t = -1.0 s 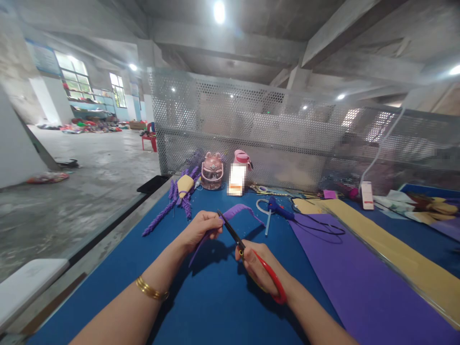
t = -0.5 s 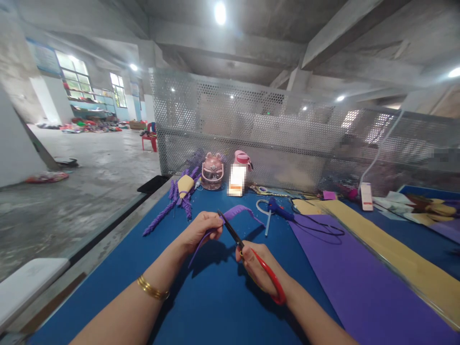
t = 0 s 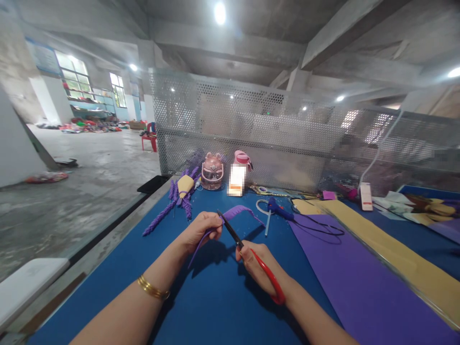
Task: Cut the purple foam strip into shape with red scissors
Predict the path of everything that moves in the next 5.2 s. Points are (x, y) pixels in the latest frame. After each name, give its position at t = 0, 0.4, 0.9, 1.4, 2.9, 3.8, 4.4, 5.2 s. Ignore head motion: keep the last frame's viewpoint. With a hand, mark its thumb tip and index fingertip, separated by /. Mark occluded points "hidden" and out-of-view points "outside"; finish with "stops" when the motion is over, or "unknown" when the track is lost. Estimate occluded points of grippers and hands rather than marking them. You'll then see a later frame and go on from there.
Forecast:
right hand: (243, 245)/(240, 265) (242, 246)/(240, 265) (240, 246)/(241, 264) (243, 256)/(237, 261) (235, 260)/(242, 251) (234, 258)/(243, 251) (234, 256)/(245, 252) (235, 254)/(244, 252)

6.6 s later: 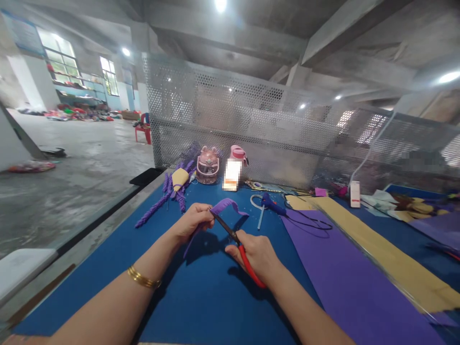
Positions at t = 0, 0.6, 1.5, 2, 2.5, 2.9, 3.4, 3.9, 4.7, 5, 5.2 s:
right hand: (225, 246)/(237, 245) (223, 250)/(236, 243) (226, 244)/(235, 244) (233, 239)/(236, 254) (237, 249)/(234, 256) (222, 253)/(231, 249) (227, 248)/(235, 247) (227, 247)/(233, 247) (233, 245)/(233, 257) (221, 259)/(231, 249) (228, 248)/(232, 252)

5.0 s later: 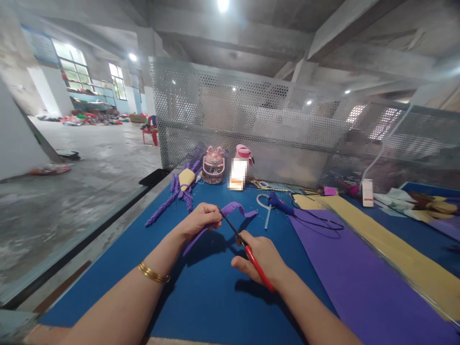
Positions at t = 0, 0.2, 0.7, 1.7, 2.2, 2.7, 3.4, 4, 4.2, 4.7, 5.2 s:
purple foam strip: (224, 210) (224, 210) (224, 210) (224, 209) (224, 211) (224, 211) (224, 210) (224, 211) (224, 211) (218, 199) (222, 202)
left hand: (223, 218)/(219, 226) (223, 218)/(219, 226) (224, 217)/(218, 225) (224, 216)/(217, 224) (223, 219)/(218, 228) (223, 219)/(217, 228) (222, 217)/(216, 225) (223, 218)/(216, 226) (222, 218)/(216, 226) (219, 204)/(216, 212) (223, 208)/(219, 216)
right hand: (229, 257)/(238, 248) (236, 247)/(239, 251) (239, 241)/(241, 256) (242, 253)/(237, 255) (225, 263)/(237, 244) (234, 247)/(237, 251) (235, 245)/(241, 254) (245, 252)/(237, 255) (247, 254)/(237, 256) (235, 259)/(238, 249) (231, 255)/(241, 243)

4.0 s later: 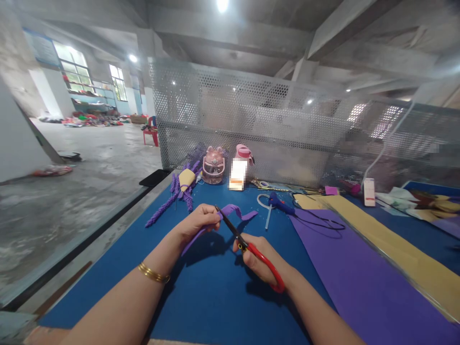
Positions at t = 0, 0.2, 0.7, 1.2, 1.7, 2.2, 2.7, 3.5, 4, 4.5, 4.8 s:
purple foam strip: (224, 211) (224, 211) (218, 199) (222, 202) (223, 203) stops
left hand: (223, 218)/(216, 226) (222, 218)/(216, 226) (219, 204)/(216, 213) (223, 208)/(220, 216) (223, 211)/(218, 220) (222, 212)/(216, 221) (224, 211)/(218, 220) (224, 211)/(220, 218) (224, 211)/(219, 219) (225, 214)/(221, 221) (225, 215)/(222, 222)
right hand: (245, 253)/(237, 255) (248, 255)/(237, 256) (235, 259)/(238, 249) (232, 255)/(241, 243) (232, 257)/(243, 245) (232, 251)/(243, 244) (234, 245)/(247, 245) (237, 243)/(248, 242) (237, 243)/(248, 243) (231, 255)/(246, 244) (232, 249)/(246, 244)

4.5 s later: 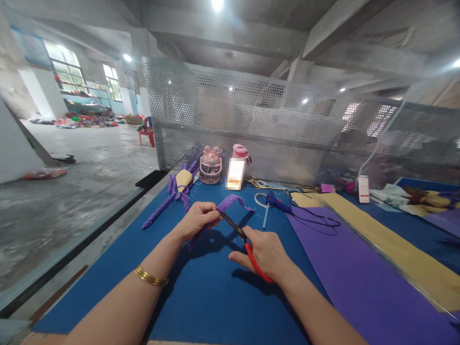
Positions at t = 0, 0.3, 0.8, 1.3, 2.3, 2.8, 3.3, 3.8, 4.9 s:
right hand: (229, 254)/(244, 243) (230, 248)/(244, 243) (234, 244)/(245, 244) (236, 242)/(243, 250) (240, 239)/(241, 255) (239, 239)/(242, 255) (241, 241)/(240, 255) (243, 249)/(237, 255) (229, 257)/(241, 244)

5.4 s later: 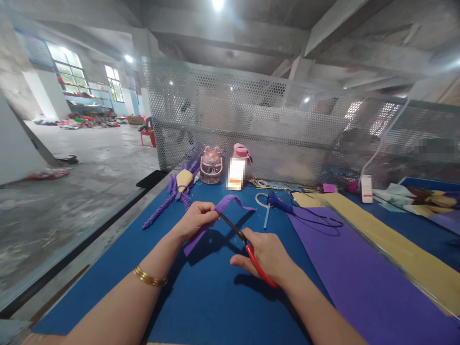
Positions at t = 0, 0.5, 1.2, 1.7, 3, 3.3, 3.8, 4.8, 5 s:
right hand: (228, 258)/(244, 246) (234, 247)/(244, 246) (226, 260)/(242, 245) (233, 246)/(241, 245) (230, 251)/(245, 239) (226, 256)/(242, 241) (232, 242)/(242, 244) (228, 256)/(239, 242) (224, 262)/(238, 241)

